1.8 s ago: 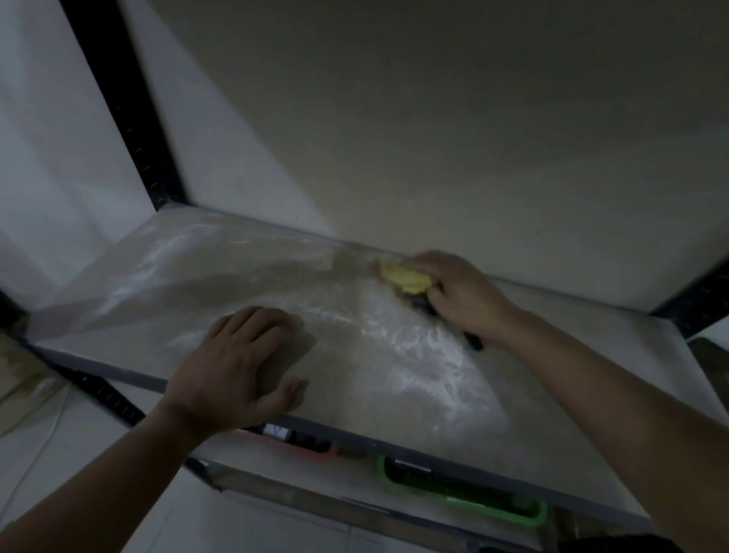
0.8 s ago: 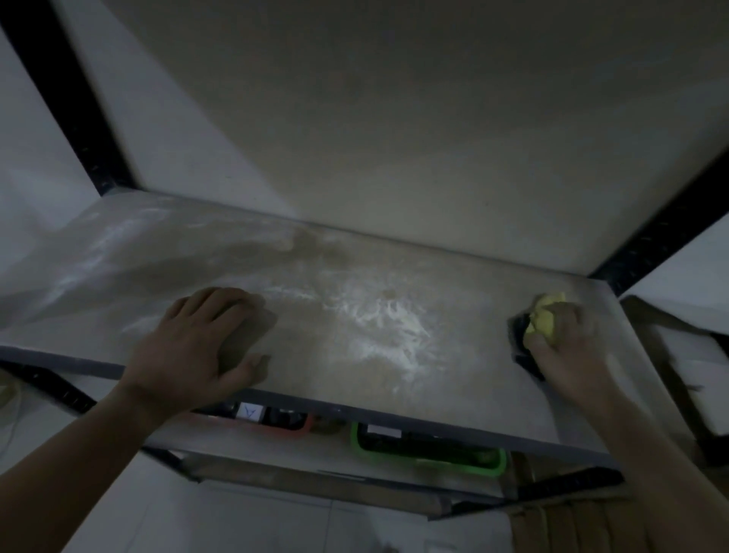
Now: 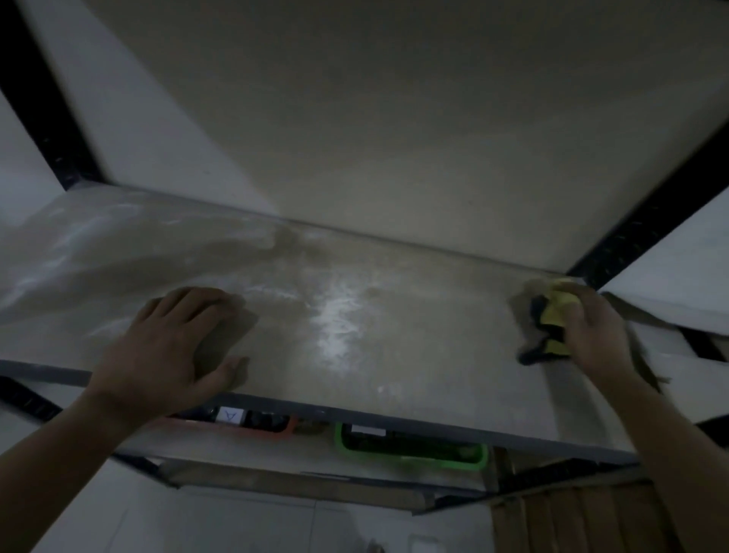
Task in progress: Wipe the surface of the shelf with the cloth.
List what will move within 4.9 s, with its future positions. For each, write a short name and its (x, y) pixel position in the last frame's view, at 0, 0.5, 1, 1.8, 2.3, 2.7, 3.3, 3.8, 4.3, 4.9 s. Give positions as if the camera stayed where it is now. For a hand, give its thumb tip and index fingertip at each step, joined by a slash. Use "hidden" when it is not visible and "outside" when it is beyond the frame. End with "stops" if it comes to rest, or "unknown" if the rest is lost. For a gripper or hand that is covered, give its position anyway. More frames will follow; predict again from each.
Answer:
yellow and black cloth: (554, 317) (425, 293) (423, 297) (369, 268) (361, 262) (330, 248) (541, 290) (442, 263) (369, 299) (470, 368)
right hand: (566, 301)/(554, 292) (440, 279)/(414, 268) (422, 303)/(421, 283) (376, 270)/(360, 249) (372, 266)/(358, 250) (330, 253)/(330, 241) (540, 311)/(544, 300) (450, 260)/(442, 248) (375, 303)/(373, 283) (475, 383)/(460, 333)

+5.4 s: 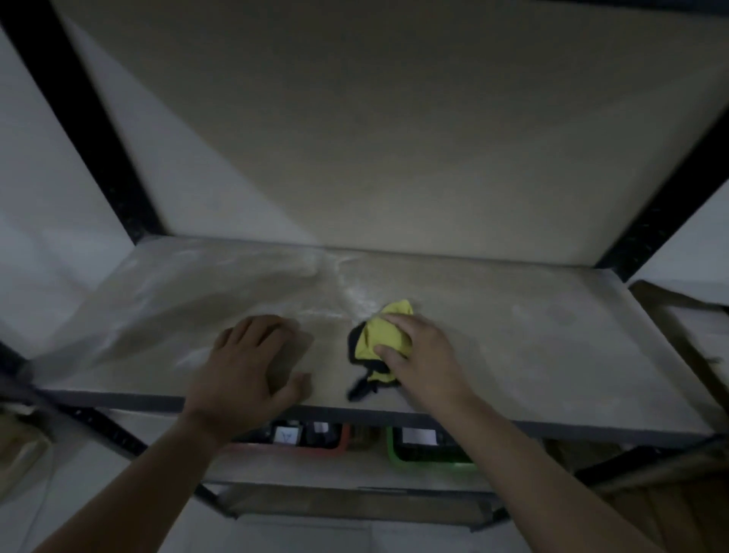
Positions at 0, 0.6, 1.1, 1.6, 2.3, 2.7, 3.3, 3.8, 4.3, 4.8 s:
yellow and black cloth: (380, 342) (437, 350) (513, 309) (394, 317) (458, 292) (527, 272) (522, 298) (460, 290) (388, 353) (462, 278)
right hand: (375, 346)/(379, 313) (437, 359)/(444, 326) (531, 306)/(525, 285) (400, 330)/(388, 301) (464, 292)/(460, 270) (518, 285)/(521, 284) (528, 305)/(531, 292) (462, 287)/(461, 271) (386, 361)/(386, 321) (463, 273)/(455, 262)

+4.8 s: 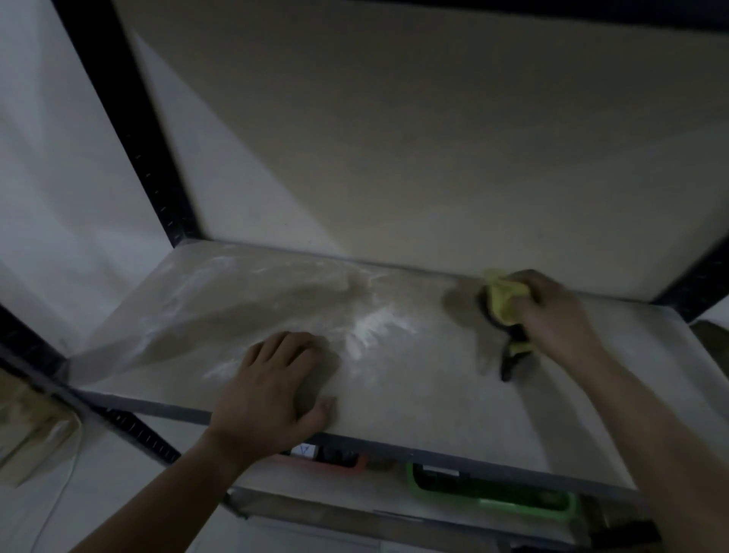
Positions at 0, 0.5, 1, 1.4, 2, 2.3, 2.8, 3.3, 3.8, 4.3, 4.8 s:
yellow and black cloth: (506, 309) (388, 329) (518, 316) (421, 304) (378, 304) (400, 286) (377, 280) (368, 275) (416, 308) (333, 337) (431, 302)
left hand: (330, 397)/(325, 364) (331, 397)/(325, 360) (328, 398)/(319, 365) (285, 388)/(283, 354) (225, 379)/(221, 344) (228, 420)/(222, 343) (230, 418)/(224, 343) (232, 419)/(223, 342) (232, 412)/(224, 340) (228, 410)/(226, 342) (231, 416)/(223, 344)
right hand: (508, 304)/(498, 290) (395, 340)/(388, 310) (518, 321)/(537, 312) (424, 310)/(425, 282) (383, 315)/(380, 287) (407, 299)/(410, 290) (378, 282)/(384, 275) (374, 275)/(368, 263) (418, 293)/(421, 280) (333, 340)/(341, 315) (428, 303)/(447, 301)

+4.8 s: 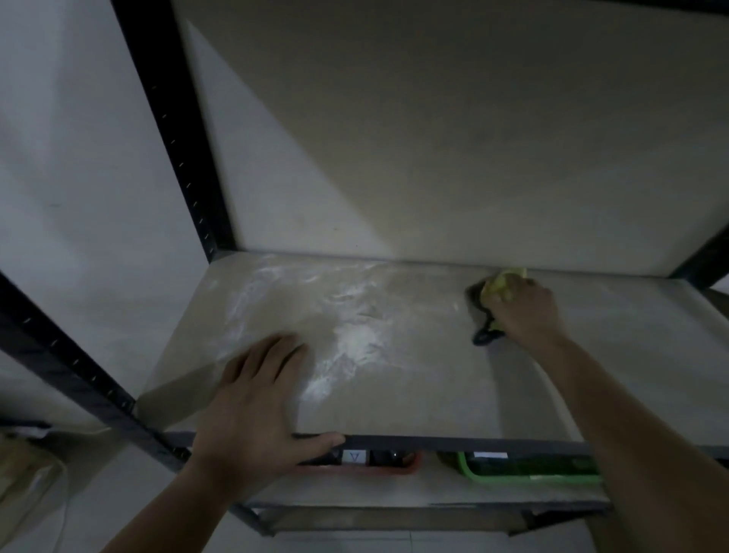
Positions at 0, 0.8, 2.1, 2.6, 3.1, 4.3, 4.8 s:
yellow and black cloth: (492, 296) (475, 310) (428, 328) (591, 311) (493, 282) (382, 276) (397, 334)
left hand: (338, 437)/(299, 362) (336, 438)/(301, 361) (334, 439)/(298, 368) (337, 436)/(296, 367) (345, 418)/(294, 369) (331, 439)/(301, 362) (233, 454)/(219, 412)
right hand: (493, 298)/(506, 294) (475, 316)/(486, 303) (433, 344)/(434, 323) (590, 306)/(593, 296) (503, 281)/(497, 265) (386, 276)/(378, 253) (399, 341)/(410, 311)

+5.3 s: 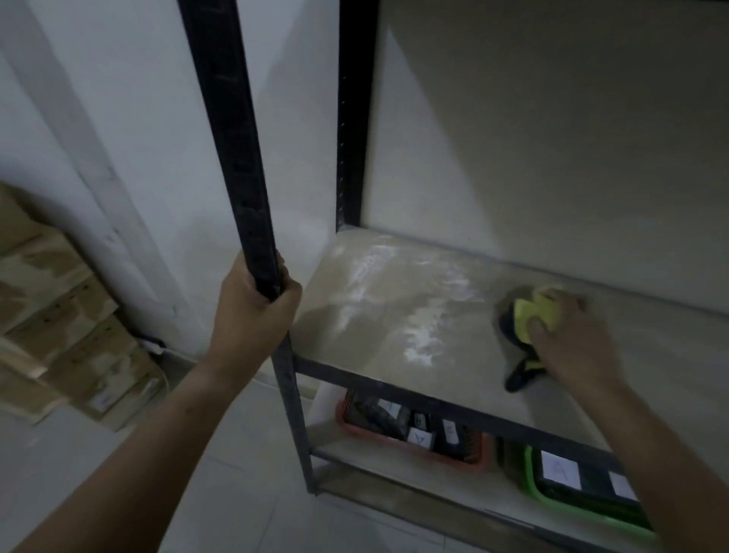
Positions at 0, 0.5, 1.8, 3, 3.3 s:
yellow and black cloth: (530, 324) (376, 311) (432, 274) (347, 281) (547, 276)
left hand: (290, 280)/(284, 272) (294, 284)/(284, 292) stops
right hand: (532, 322)/(546, 298) (378, 316)/(385, 290) (433, 280)/(433, 268) (358, 284)/(336, 271) (548, 274)/(554, 264)

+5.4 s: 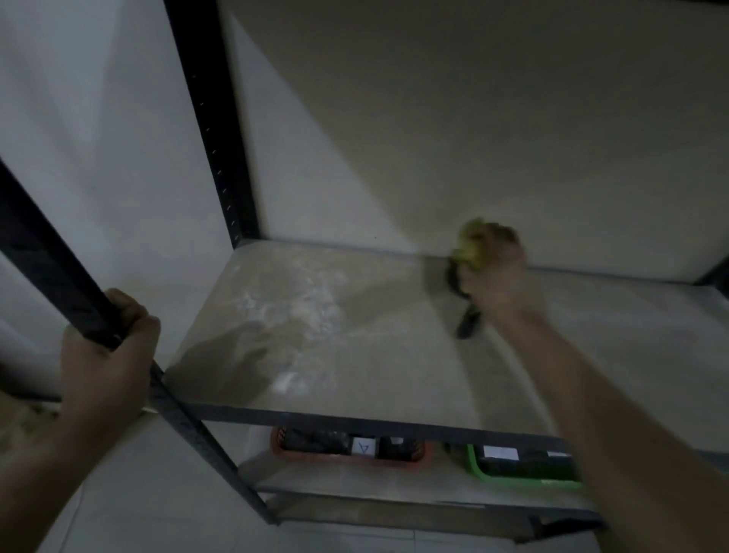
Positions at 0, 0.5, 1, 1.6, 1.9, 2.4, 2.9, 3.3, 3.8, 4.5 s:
yellow and black cloth: hidden hidden (470, 294) (420, 337) (273, 345) (481, 287) (341, 293) (511, 274) (516, 275) (329, 315)

